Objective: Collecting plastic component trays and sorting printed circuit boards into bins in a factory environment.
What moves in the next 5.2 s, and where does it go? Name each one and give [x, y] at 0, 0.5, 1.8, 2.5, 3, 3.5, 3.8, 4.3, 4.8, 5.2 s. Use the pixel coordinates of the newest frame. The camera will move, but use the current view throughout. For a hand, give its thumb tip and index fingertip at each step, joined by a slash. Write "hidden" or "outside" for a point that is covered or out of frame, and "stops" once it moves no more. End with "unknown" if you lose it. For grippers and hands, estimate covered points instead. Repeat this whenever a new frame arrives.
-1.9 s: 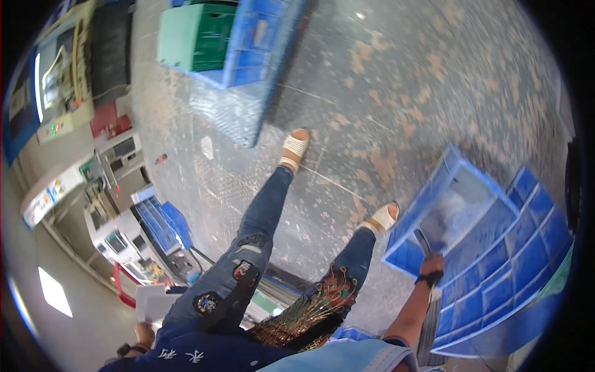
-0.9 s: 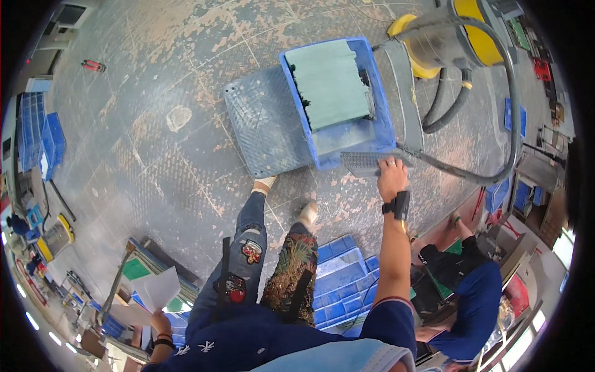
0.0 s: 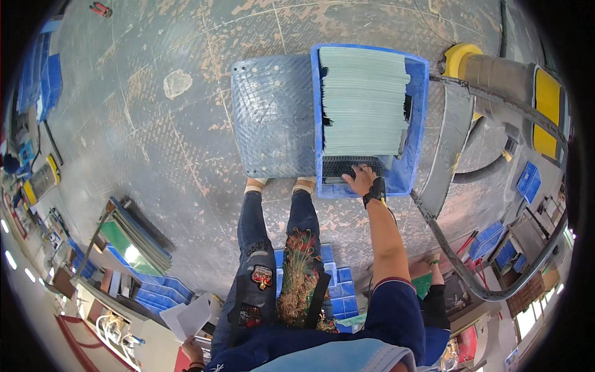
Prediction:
white paper sheet: [187, 317] [169, 307] [125, 246] [141, 282] [155, 273] [220, 241] [310, 245] [351, 266] [344, 270] [345, 255]
black honeycomb tray stack: hidden hidden [337, 281] [337, 281] [338, 280] [331, 276] [333, 278] [347, 307] [333, 285] [319, 272]
dark ribbed plastic tray stack: hidden hidden hidden hidden hidden hidden hidden [336, 276] [336, 276] [316, 249]
left hand: [192, 341]/[193, 340] [174, 333]/[173, 331] [109, 274]/[107, 266] [141, 295]/[135, 286] [153, 290]/[148, 281] [198, 289]/[198, 278] [292, 285]/[290, 276] [326, 291]/[335, 274] [332, 292]/[336, 280] [329, 289]/[333, 272]
right hand: [344, 178]/[356, 166] [360, 160]/[369, 166] [301, 264]/[294, 263] [315, 254]/[310, 251] [316, 256]/[310, 253] [309, 252]/[305, 250] [307, 255]/[303, 254] [320, 287]/[318, 278] [322, 272]/[320, 269] [321, 251]/[314, 250]

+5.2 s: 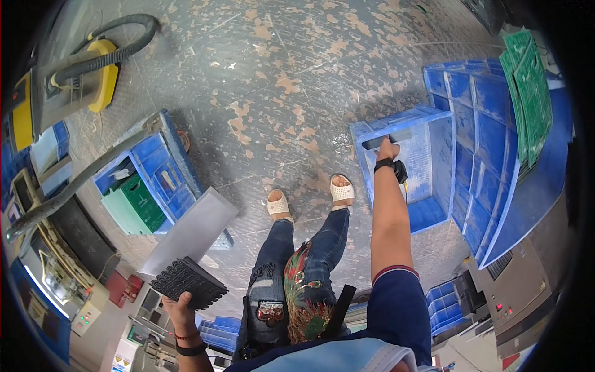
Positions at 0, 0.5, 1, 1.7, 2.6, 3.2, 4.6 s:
white paper sheet: [191, 232] [194, 242] [193, 250] [175, 332] [223, 335] [198, 318] [280, 332]
black honeycomb tray stack: [189, 285] [194, 289] [194, 291] outside [193, 361] [170, 347] [168, 302]
dark ribbed plastic tray stack: [377, 142] [386, 149] [400, 144] [341, 182] [170, 188] [164, 201] [160, 194]
left hand: [189, 294]/[177, 275] [193, 294]/[185, 280] [189, 301]/[178, 283] [199, 361]/[195, 356] [232, 360]/[235, 357] [202, 343]/[210, 339] [279, 348]/[292, 344]
right hand: [384, 132]/[387, 140] [390, 141]/[389, 148] [395, 146]/[394, 141] [332, 213]/[343, 169] [153, 194]/[154, 199] [160, 220]/[156, 220] [206, 234]/[213, 233]

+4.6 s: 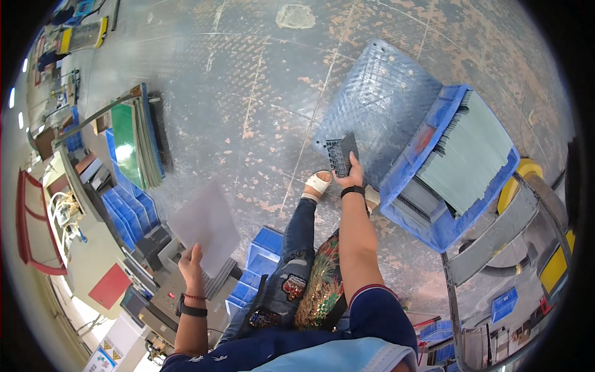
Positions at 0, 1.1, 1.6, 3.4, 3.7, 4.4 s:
white paper sheet: [205, 226] [231, 225] [229, 221] outside outside [410, 370]
black honeycomb tray stack: [342, 154] [468, 180] [470, 176] [468, 169] stops
left hand: [196, 247]/[199, 248] [213, 244]/[215, 243] [212, 247]/[213, 243] outside outside outside/[421, 369]
right hand: [351, 151]/[345, 151] [462, 185]/[476, 183] [467, 181]/[477, 176] [222, 272]/[222, 270] [239, 279]/[239, 277] [291, 312]/[290, 311]

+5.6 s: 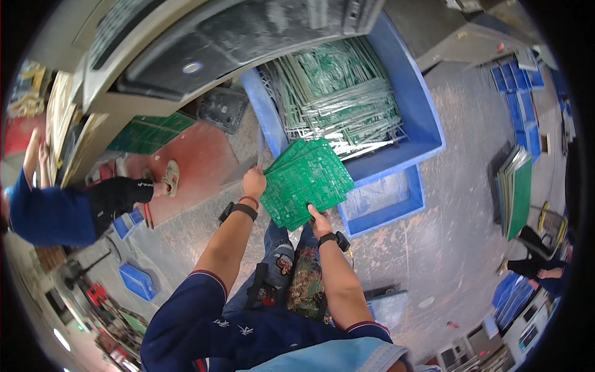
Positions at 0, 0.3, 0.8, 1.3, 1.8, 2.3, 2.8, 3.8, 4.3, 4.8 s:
white paper sheet: [260, 151] [263, 149] [251, 199] [265, 223] [346, 280] [395, 334] [414, 340] [407, 343] [399, 318] [394, 321]
stack of green circuit boards: [305, 182] [308, 180] [303, 217] [333, 264] [346, 337] outside outside [385, 353] [390, 319] [390, 321]
left hand: [259, 166]/[258, 172] [267, 161]/[265, 166] [257, 211]/[259, 219] [285, 228]/[288, 236] [335, 288]/[332, 288] [398, 337]/[391, 329] [418, 341]/[414, 332] [407, 344]/[402, 339] [403, 318]/[402, 314] [397, 322]/[396, 317]
right hand: [310, 207]/[314, 201] [308, 201]/[313, 195] [312, 235]/[317, 226] [330, 281]/[336, 272] [328, 342]/[340, 335] [347, 368]/[349, 365] [323, 367]/[319, 367] [379, 354]/[379, 349] [385, 311]/[388, 307] [385, 312]/[388, 307]

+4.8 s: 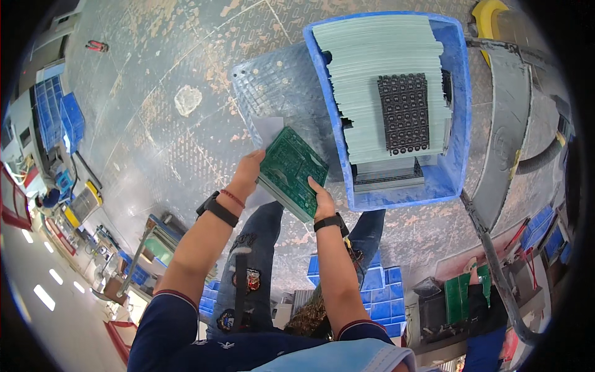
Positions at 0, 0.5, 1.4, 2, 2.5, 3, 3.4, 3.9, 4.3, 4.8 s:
white paper sheet: [267, 132] [242, 152] [281, 170] [221, 155] [240, 180] [189, 229] [191, 233] [167, 216] [129, 199] [135, 209]
stack of green circuit boards: [293, 173] [292, 180] [299, 241] [431, 215] [436, 158] [277, 167] [294, 140] [291, 135] stops
left hand: [264, 152]/[272, 153] [221, 168]/[226, 166] [249, 227]/[260, 222] [211, 215]/[218, 202] [221, 224]/[227, 213] [183, 257]/[188, 257] [187, 262]/[192, 259] [164, 234]/[169, 234] [142, 227]/[136, 227] [135, 217]/[129, 214]
right hand: [313, 177]/[305, 176] [308, 192]/[307, 187] [326, 271]/[340, 244] [442, 234]/[446, 213] [456, 190]/[456, 165] [289, 172]/[294, 159] [305, 149]/[323, 137] [294, 209]/[299, 210] [377, 248]/[374, 242] [346, 256]/[351, 254]

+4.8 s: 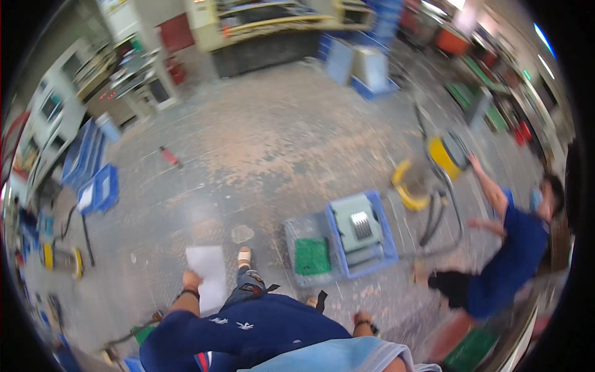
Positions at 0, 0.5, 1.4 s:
white paper sheet: [206, 274] [184, 194] [195, 165]
left hand: [204, 280]/[196, 276] [185, 210]/[179, 208] [190, 175]/[185, 168]
right hand: [355, 316]/[357, 316] [336, 271]/[339, 271] [377, 190]/[376, 192]

